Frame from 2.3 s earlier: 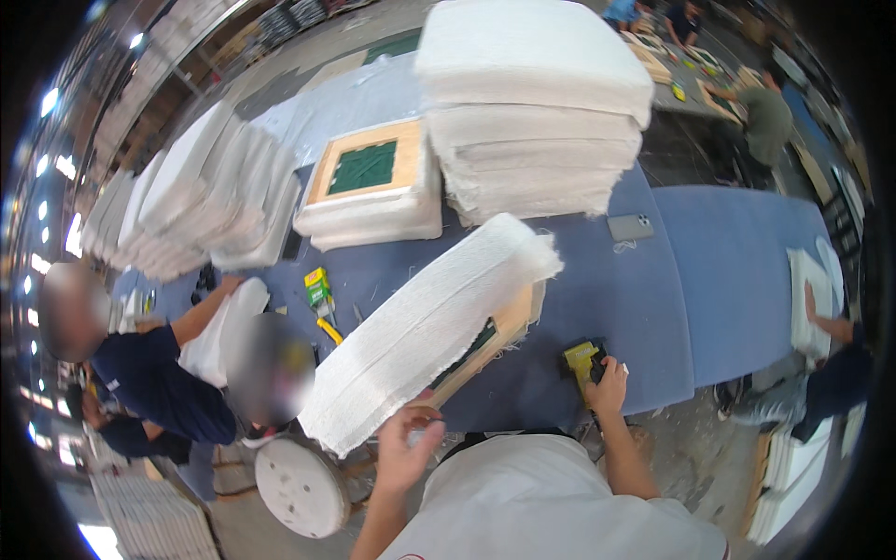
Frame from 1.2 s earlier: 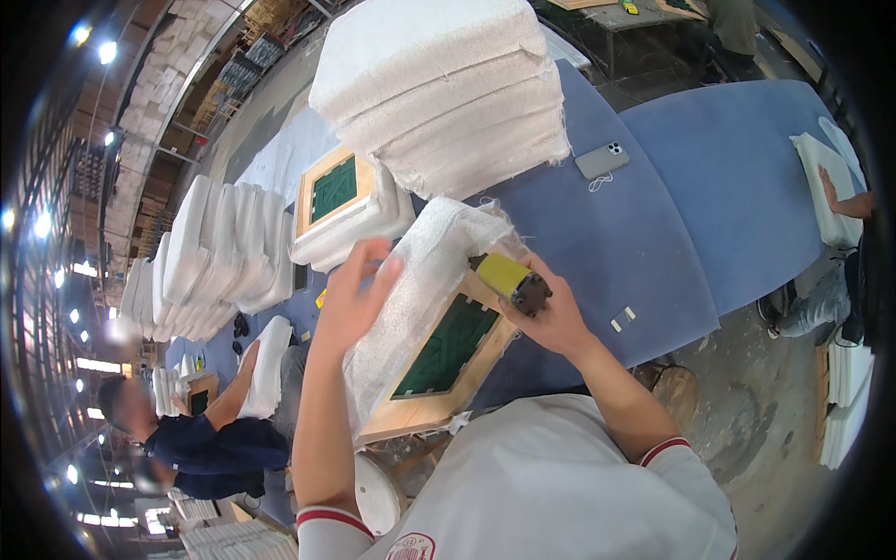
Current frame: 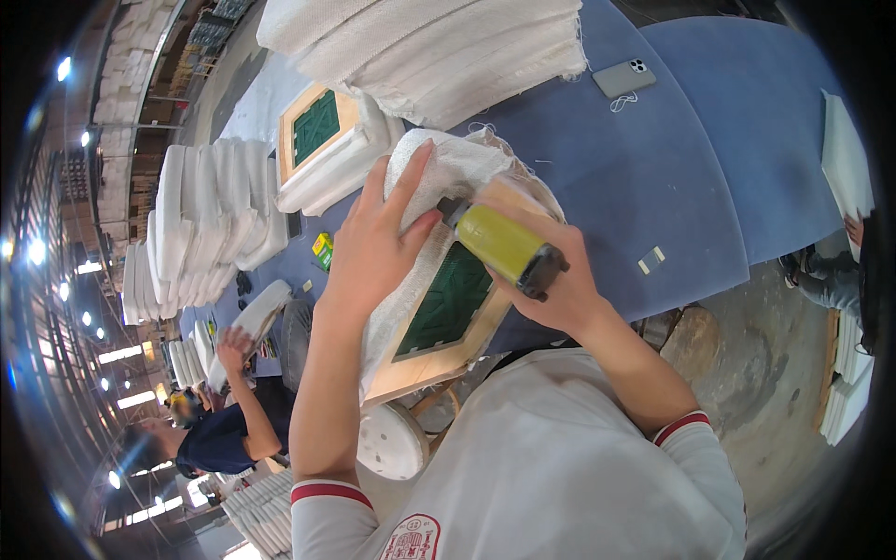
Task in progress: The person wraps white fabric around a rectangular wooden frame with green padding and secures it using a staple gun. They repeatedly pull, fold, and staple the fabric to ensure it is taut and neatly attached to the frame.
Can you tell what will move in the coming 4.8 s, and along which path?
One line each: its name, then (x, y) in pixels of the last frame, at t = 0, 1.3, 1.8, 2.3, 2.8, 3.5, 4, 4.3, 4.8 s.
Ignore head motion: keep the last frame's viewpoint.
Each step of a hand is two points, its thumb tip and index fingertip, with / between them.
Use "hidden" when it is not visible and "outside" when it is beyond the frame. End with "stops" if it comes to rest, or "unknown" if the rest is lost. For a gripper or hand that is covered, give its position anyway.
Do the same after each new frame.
wooden seat frame with white fabric and green centre: (448, 269) (443, 265) (446, 271) (445, 267) (440, 264) (445, 265) (436, 258) (438, 254) (441, 261)
yellow-green pneumatic staple gun: (504, 248) (475, 260) (471, 276) (457, 296) (458, 287) (454, 309) (439, 320) (452, 293) (435, 329)
left hand: (427, 219)/(425, 147) (399, 231)/(390, 178) (408, 251)/(403, 184) (402, 267)/(401, 188) (384, 254)/(371, 202) (394, 281)/(392, 218) (392, 293)/(379, 216) (353, 250)/(341, 215) (378, 301)/(366, 245)
right hand: (493, 264)/(479, 208) (469, 276)/(454, 224) (465, 295)/(451, 241) (455, 316)/(437, 263) (453, 303)/(436, 255) (450, 321)/(433, 274) (439, 337)/(421, 289) (444, 308)/(431, 263) (432, 337)/(413, 291)

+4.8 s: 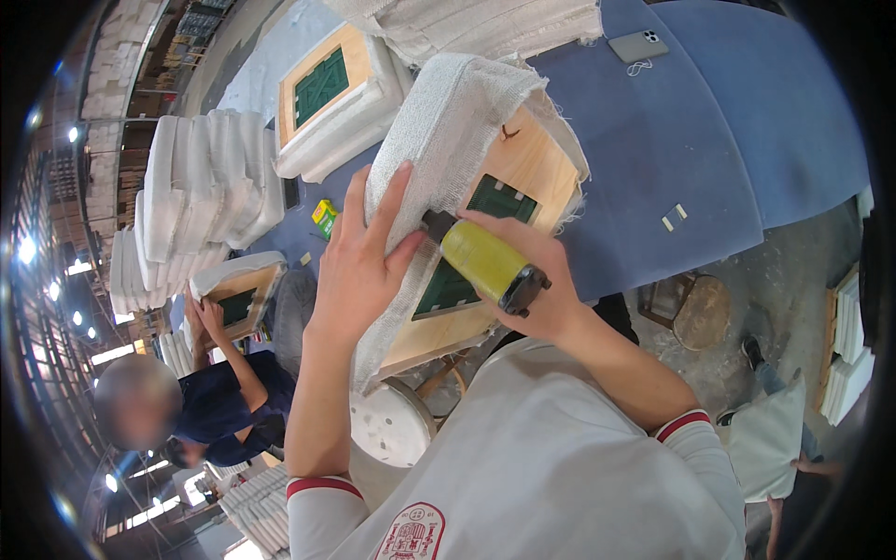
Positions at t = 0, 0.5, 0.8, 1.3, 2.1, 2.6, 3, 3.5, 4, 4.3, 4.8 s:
wooden seat frame with white fabric and green centre: (459, 217) (452, 217) (458, 208) (473, 216) (505, 132) (483, 140) (435, 196) (468, 208) (456, 160) (518, 133) (450, 252)
yellow-green pneumatic staple gun: (486, 262) (462, 285) (462, 290) (637, 309) (524, 198) (522, 222) (659, 285) (639, 209) (638, 222) stops
left hand: (410, 238)/(402, 167) (406, 256)/(408, 167) (409, 267)/(399, 159) (423, 180)/(379, 107) (422, 91)/(402, 82) (424, 121)/(398, 99) (450, 273)/(378, 208) (497, 261)/(427, 189) (443, 229)/(376, 176) (522, 222)/(448, 147) (428, 321)/(371, 256)
right hand: (480, 274)/(462, 214) (473, 300)/(445, 237) (469, 309)/(444, 242) (611, 316)/(603, 264) (500, 214)/(491, 160) (523, 244)/(507, 185) (667, 292)/(660, 258) (633, 254)/(618, 215) (645, 284)/(644, 253) (664, 286)/(664, 263) (668, 285)/(663, 263)

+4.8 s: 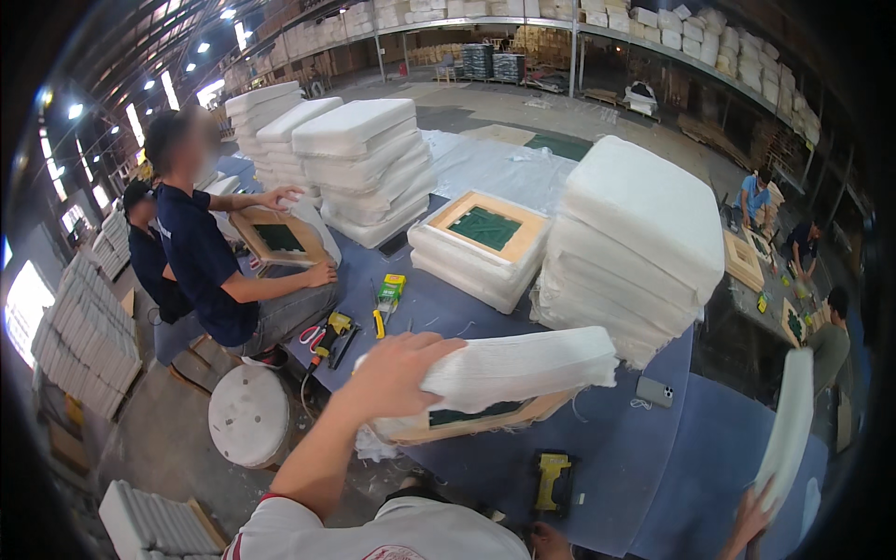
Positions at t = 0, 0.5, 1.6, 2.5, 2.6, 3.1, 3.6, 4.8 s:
wooden seat frame with white fabric and green centre: (490, 382) (426, 371) (422, 363) (426, 361) (424, 362) (456, 354) stops
yellow-green pneumatic staple gun: (553, 482) (553, 482) (553, 482) (539, 451) (527, 442) (485, 404) (471, 498) (431, 373)
left hand: (442, 397)/(462, 346) (397, 392)/(409, 336) (397, 387)/(405, 331) (399, 386)/(415, 330) (401, 385)/(415, 332) (450, 314)/(454, 294) (431, 304)/(436, 281) (434, 282)/(435, 285)
right hand: (531, 535)/(539, 523) (478, 517)/(483, 500) (543, 490)/(569, 479) (524, 458)/(538, 451) (509, 450)/(523, 440) (460, 409)/(469, 400) (459, 509)/(474, 506) (414, 377)/(436, 367)

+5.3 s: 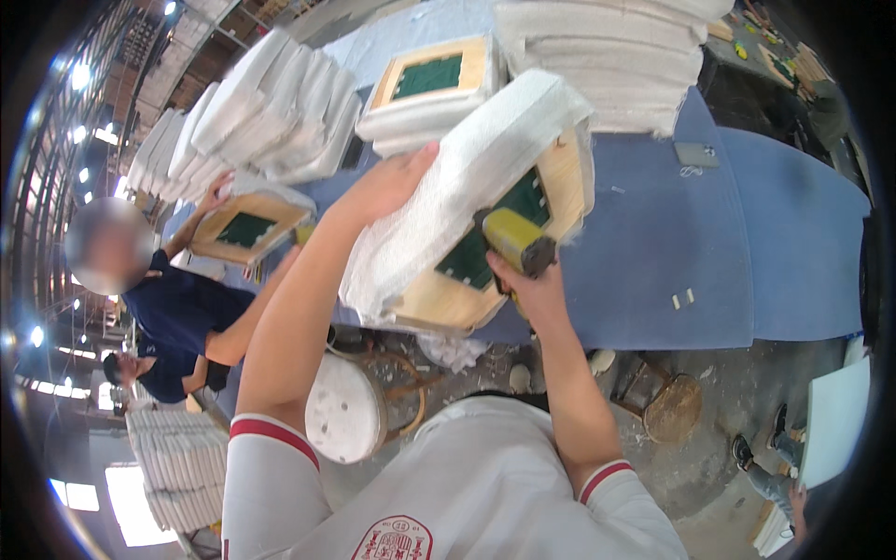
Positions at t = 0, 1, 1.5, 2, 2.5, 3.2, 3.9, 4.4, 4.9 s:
wooden seat frame with white fabric and green centre: (473, 210) (491, 202) (493, 200) (494, 196) (485, 198) (484, 198) (490, 196) (485, 196) (462, 198)
yellow-green pneumatic staple gun: (515, 241) (509, 258) (495, 256) (479, 268) (487, 254) (475, 250) (461, 273) (459, 273) (467, 266)
left hand: (435, 144)/(422, 162) (451, 215)/(465, 159) (438, 226)/(467, 160) (434, 237)/(469, 163) (405, 186)/(396, 166) (418, 202)/(411, 159) (414, 244)/(434, 179) (409, 248)/(434, 180) (422, 240)/(425, 163)
right hand: (489, 258)/(502, 242) (496, 274)/(499, 224) (486, 270)/(488, 221) (473, 288)/(473, 234) (477, 274)/(478, 220) (466, 265)/(470, 217) (452, 298)/(457, 232) (452, 299)/(453, 234) (461, 278)/(462, 231)

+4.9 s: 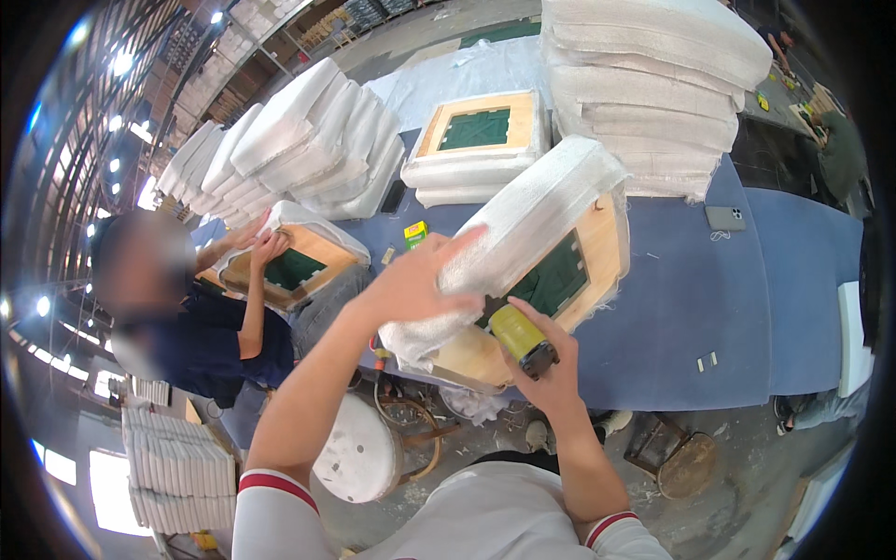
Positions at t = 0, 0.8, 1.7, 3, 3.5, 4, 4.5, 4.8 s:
wooden seat frame with white fabric and green centre: (515, 266) (524, 263) (528, 267) (559, 294) (591, 346) (607, 257) (567, 230) (572, 233)
yellow-green pneumatic staple gun: (521, 337) (507, 344) (474, 362) hidden (692, 318) (692, 318) (695, 358) (659, 326)
left hand: (473, 304)/(481, 227) (449, 300)/(464, 253) (436, 331)/(467, 266) (521, 334)/(493, 308) (457, 323)/(477, 320) (502, 268)/(518, 229) (493, 255)/(481, 210) (495, 207)/(483, 228)
right hand: (509, 345)/(515, 301) (499, 355)/(503, 310) (468, 387)/(473, 326) (658, 244)/(673, 211) (706, 242)/(689, 221) (713, 181)/(709, 177) (691, 380)/(702, 355) (655, 344)/(668, 320)

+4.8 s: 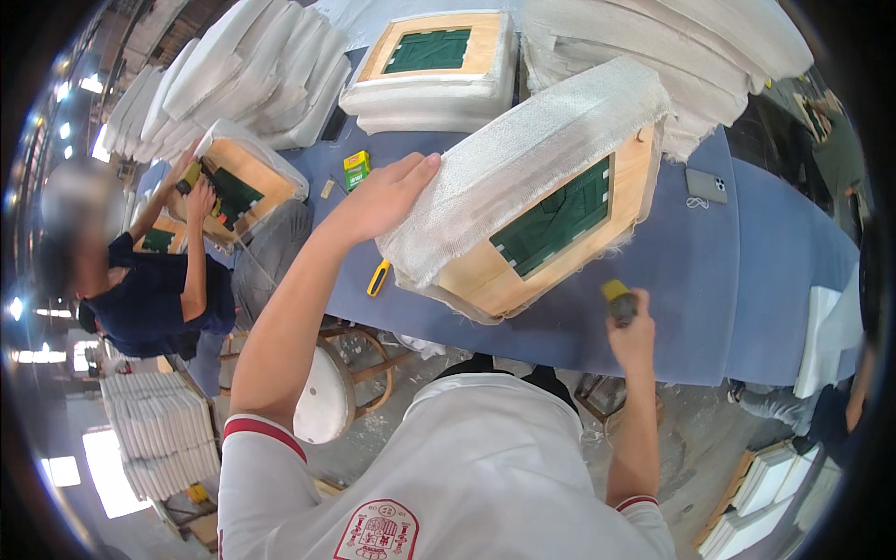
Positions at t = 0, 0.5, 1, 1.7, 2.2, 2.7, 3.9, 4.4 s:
wooden seat frame with white fabric and green centre: (532, 193) (536, 187) (535, 201) (538, 205) (537, 204) (539, 207) (537, 204) (505, 262)
yellow-green pneumatic staple gun: (620, 302) (493, 291) (497, 305) (471, 318) (463, 315) (451, 325) (681, 323) (671, 353)
left hand: (437, 158)/(424, 177) (436, 186)/(446, 144) (446, 223)/(473, 175) (431, 249)/(477, 183) (428, 257)/(484, 187) (421, 261)/(485, 191) (456, 301)/(421, 204) (407, 341)/(385, 268)
right hand: (613, 315)/(631, 292) (479, 290)/(498, 247) (482, 306)/(494, 260) (468, 311)/(483, 250) (469, 337)/(478, 250) (454, 356)/(463, 264) (677, 340)/(690, 307) (696, 189)/(725, 155)

